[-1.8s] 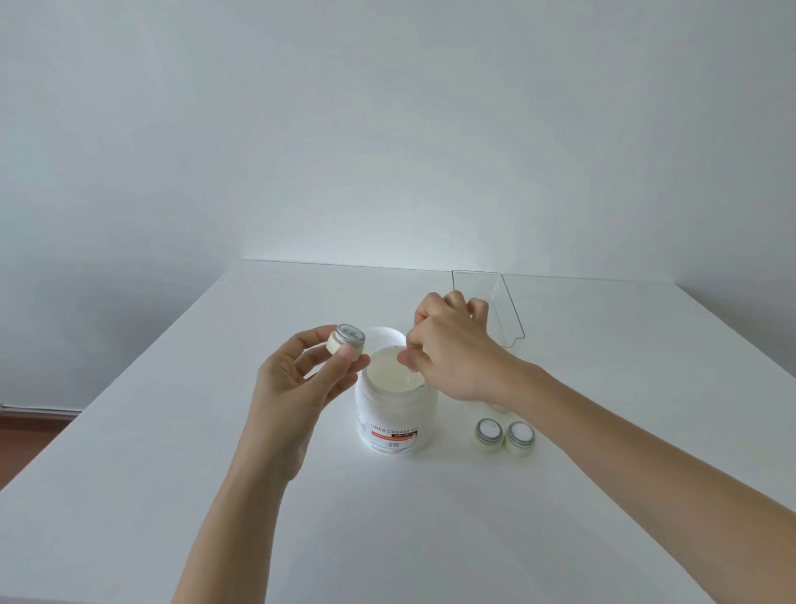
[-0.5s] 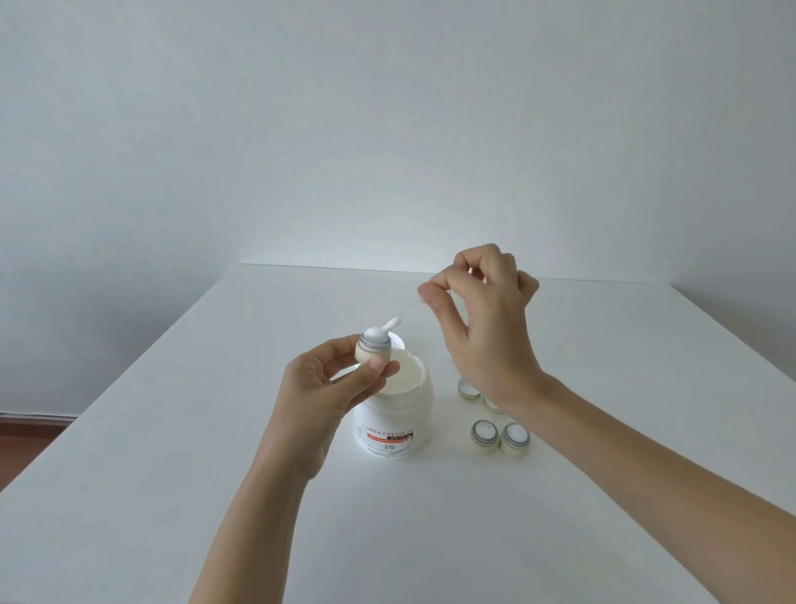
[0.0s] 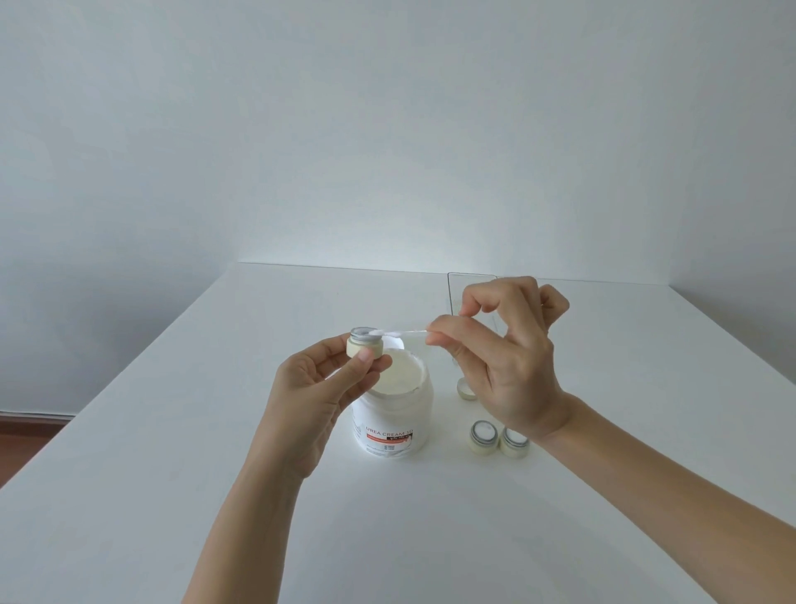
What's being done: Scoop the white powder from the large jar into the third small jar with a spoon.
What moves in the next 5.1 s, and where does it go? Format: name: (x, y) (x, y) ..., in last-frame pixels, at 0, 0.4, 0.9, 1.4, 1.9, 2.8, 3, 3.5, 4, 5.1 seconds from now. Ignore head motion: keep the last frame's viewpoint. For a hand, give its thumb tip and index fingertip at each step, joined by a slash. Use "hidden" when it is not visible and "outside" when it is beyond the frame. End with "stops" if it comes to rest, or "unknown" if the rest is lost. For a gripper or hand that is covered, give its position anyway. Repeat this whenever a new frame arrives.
small translucent plastic spoon: (400, 333) (421, 311) (419, 334) (417, 355) (420, 312) (411, 307) (407, 309) (407, 319) (420, 308) (442, 351)
small cream-colored jar: (364, 344) (373, 348) (339, 347) (340, 353) (366, 354) (378, 354) (376, 351) (376, 344) (362, 348) (355, 353)
left hand: (366, 352)/(372, 337) (379, 367)/(379, 337) (338, 351)/(341, 336) (350, 364)/(346, 345) (374, 365)/(373, 348) (383, 363)/(389, 347) (375, 355)/(388, 347) (368, 342)/(392, 352) (359, 344)/(378, 352) (354, 352)/(363, 350)
right hand: (437, 308)/(435, 321) (453, 282)/(443, 313) (382, 352)/(396, 355) (425, 328)/(439, 357) (437, 292)/(439, 311) (440, 269)/(435, 301) (435, 280)/(430, 295) (433, 293)/(428, 306) (457, 282)/(448, 296) (466, 331)/(462, 340)

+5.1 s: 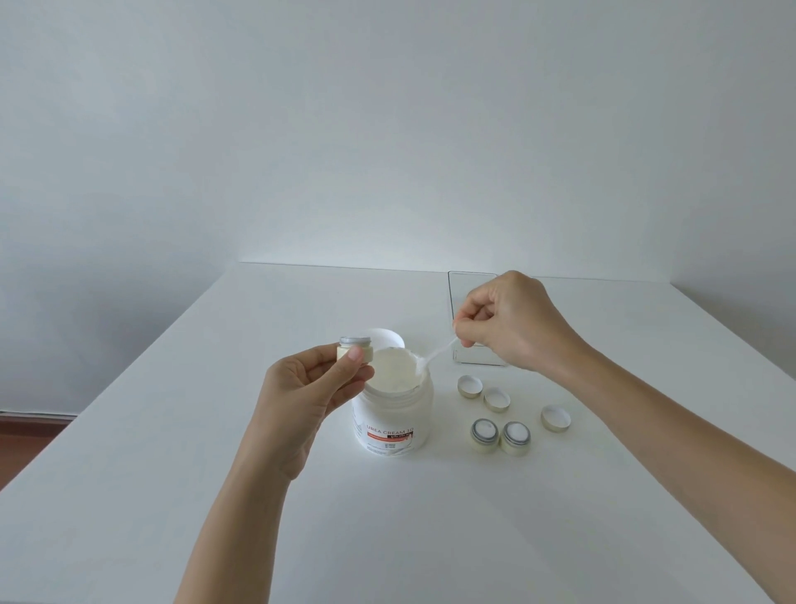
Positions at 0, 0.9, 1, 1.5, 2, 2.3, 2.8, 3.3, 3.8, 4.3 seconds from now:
small translucent plastic spoon: (442, 349) (445, 325) (438, 314) (419, 328) (414, 321) (413, 320) (410, 324) (429, 343) (455, 321) (411, 326)
small cream-colored jar: (354, 351) (361, 353) (362, 353) (367, 351) (369, 345) (371, 347) (374, 355) (343, 342) (361, 350) (361, 342)
left hand: (354, 351)/(363, 348) (370, 364)/(370, 346) (374, 370)/(371, 346) (382, 372)/(371, 341) (361, 346)/(381, 339) (351, 329)/(396, 347) (367, 323)/(405, 363) (327, 337)/(355, 337) (367, 372)/(362, 336) (382, 359)/(353, 330)
right hand: (466, 329)/(462, 338) (462, 294)/(474, 317) (465, 286)/(474, 308) (446, 305)/(444, 315) (445, 307)/(440, 314) (441, 306)/(438, 313) (432, 303)/(428, 311) (457, 319)/(455, 342) (483, 296)/(482, 317) (448, 312)/(444, 319)

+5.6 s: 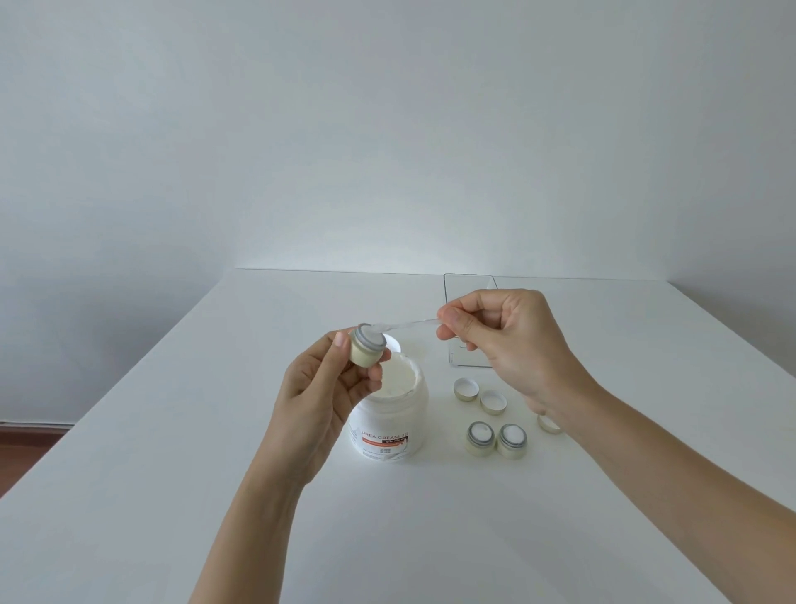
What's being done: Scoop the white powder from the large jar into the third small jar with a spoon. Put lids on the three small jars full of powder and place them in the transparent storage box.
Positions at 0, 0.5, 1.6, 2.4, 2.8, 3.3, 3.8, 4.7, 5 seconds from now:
small translucent plastic spoon: (410, 325) (422, 335) (436, 366) (403, 339) (408, 343) stops
small cream-colored jar: (367, 345) (347, 351) (336, 354) (298, 359) (319, 355) (385, 357) (454, 380) (467, 379) (467, 377)
small gold lid with white inside: (493, 402) (493, 402) (493, 402) (493, 402) (493, 402) (495, 401) (505, 350) (486, 373) (486, 373)
left hand: (345, 333)/(383, 336) (325, 339)/(365, 350) (321, 364)/(336, 344) (288, 374)/(297, 347) (311, 370)/(319, 343) (382, 379)/(383, 346) (458, 401)/(450, 370) (480, 396)/(464, 371) (479, 394)/(465, 370)
right hand: (444, 311)/(439, 319) (455, 316)/(448, 336) (467, 355)/(464, 362) (416, 340)/(412, 347) (441, 332)/(418, 326) (479, 397)/(499, 382) (489, 357)/(483, 343) (483, 374)/(469, 356) (489, 353)/(466, 360)

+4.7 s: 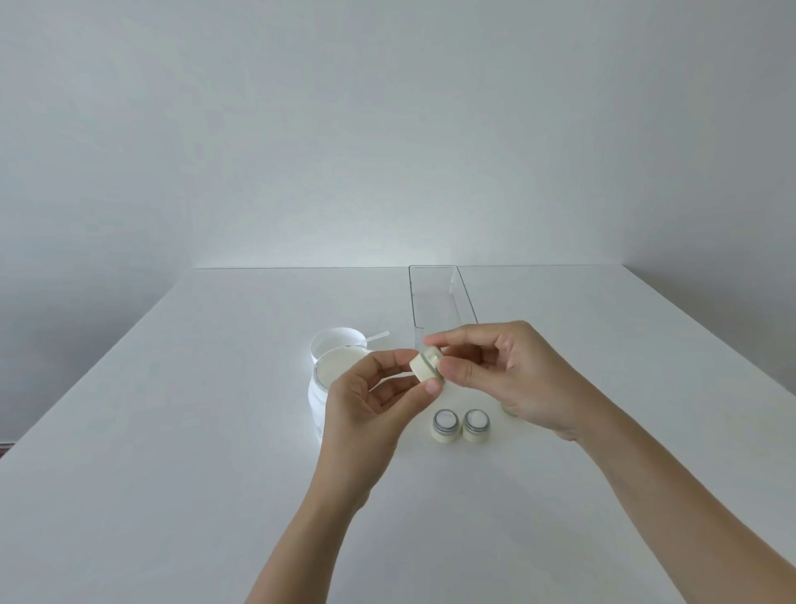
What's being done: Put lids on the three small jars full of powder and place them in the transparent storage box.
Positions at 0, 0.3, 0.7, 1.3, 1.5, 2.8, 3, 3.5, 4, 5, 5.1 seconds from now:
small cream-colored jar: (424, 367) (423, 365) (431, 367) (433, 365) (436, 367) (507, 363) stops
small cream-colored jar: (445, 426) (445, 426) (445, 426) (445, 426) (445, 426) (444, 420) (446, 403) (466, 373) (461, 372) (465, 381) (466, 382)
small gold lid with white inside: (435, 360) (435, 360) (443, 364) (445, 362) (446, 361) (507, 356) stops
small gold lid with white inside: (511, 404) (511, 404) (511, 404) (511, 404) (511, 404) (511, 404) (513, 401) (490, 342) (470, 360) (475, 372) (477, 373)
left hand: (436, 383)/(421, 360) (435, 381)/(422, 358) (442, 386)/(427, 359) (445, 387)/(429, 360) (448, 389)/(432, 362) (452, 426)/(439, 387) (453, 412)/(443, 370) (483, 391)/(464, 363) (487, 388)/(463, 363) (491, 401)/(472, 374) (493, 402)/(472, 373)
right hand: (437, 362)/(424, 345) (441, 340)/(423, 349) (435, 335)/(450, 376) (449, 332)/(446, 372) (441, 362)/(436, 362) (507, 359)/(500, 353) (500, 410)/(488, 386) (493, 343)/(495, 340) (473, 373)/(464, 347) (478, 384)/(470, 364) (468, 371)/(477, 375)

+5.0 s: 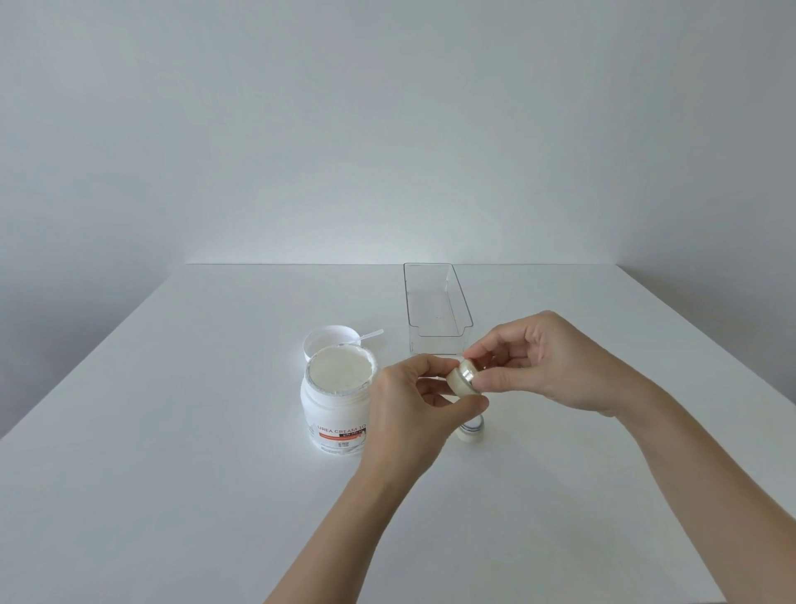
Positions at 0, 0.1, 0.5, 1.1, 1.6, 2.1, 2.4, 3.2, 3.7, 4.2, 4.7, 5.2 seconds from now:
small cream-colored jar: (460, 381) (461, 383) (464, 387) (459, 389) (459, 391) (479, 386) (519, 379) (522, 384) stops
small cream-colored jar: (470, 428) (470, 428) (470, 428) (470, 428) (470, 428) (470, 428) (470, 428) (453, 369) (404, 339) (421, 338) (425, 337) (430, 336)
small gold lid with white inside: (470, 374) (472, 375) (477, 379) (471, 382) (471, 385) (485, 378) (522, 371) (523, 376) stops
small gold lid with white inside: (426, 376) (426, 376) (426, 376) (426, 376) (426, 376) (426, 376) (426, 376) (430, 377) (432, 377) (466, 296) (436, 327) (441, 328)
left hand: (485, 401)/(467, 374) (487, 402)/(467, 373) (494, 406)/(459, 385) (490, 408)/(458, 388) (489, 409)/(458, 390) (493, 421)/(457, 369) (479, 442)/(451, 391) (468, 382)/(450, 366) (423, 354)/(402, 334) (434, 353)/(422, 329) (445, 357)/(420, 333) (450, 359)/(427, 334)
right hand: (473, 384)/(465, 364) (463, 371)/(472, 375) (462, 370)/(472, 381) (469, 382)/(459, 367) (466, 393)/(463, 384) (475, 380)/(484, 387) (513, 372)/(524, 378) (473, 365)/(468, 358) (426, 381)/(421, 363) (469, 294)/(471, 295) (442, 339)/(425, 313) (436, 330)/(425, 318)

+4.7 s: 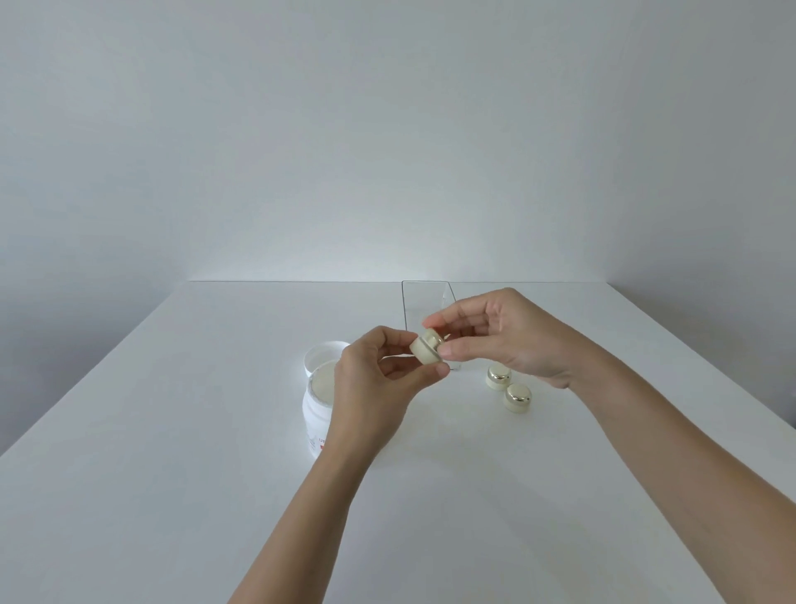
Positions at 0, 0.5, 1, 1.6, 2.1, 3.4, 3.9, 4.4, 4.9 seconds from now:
small cream-colored jar: (517, 401) (517, 401) (517, 401) (517, 401) (517, 401) (538, 333) (458, 311) (445, 329) (446, 343)
small cream-colored jar: (424, 350) (429, 349) (438, 351) (443, 348) (447, 346) (473, 312) (427, 332) (416, 349) (418, 354)
small gold lid with white inside: (519, 394) (519, 394) (519, 394) (519, 394) (519, 394) (541, 324) (462, 303) (446, 323) (447, 337)
small gold lid with white inside: (434, 341) (439, 342) (449, 346) (451, 342) (455, 341) (472, 304) (427, 326) (416, 343) (418, 346)
left hand: (442, 370)/(419, 347) (447, 372)/(426, 348) (455, 374)/(433, 348) (461, 371)/(439, 345) (466, 365)/(444, 345) (473, 314)/(463, 306) (429, 336)/(427, 324) (423, 351)/(419, 339) (420, 330)/(419, 304)
right hand: (440, 353)/(424, 328) (434, 344)/(424, 333) (442, 335)/(452, 347) (450, 342)/(444, 336) (448, 338)/(451, 346) (534, 326)/(533, 327) (457, 313)/(461, 308) (441, 330)/(447, 326) (443, 345)/(439, 335)

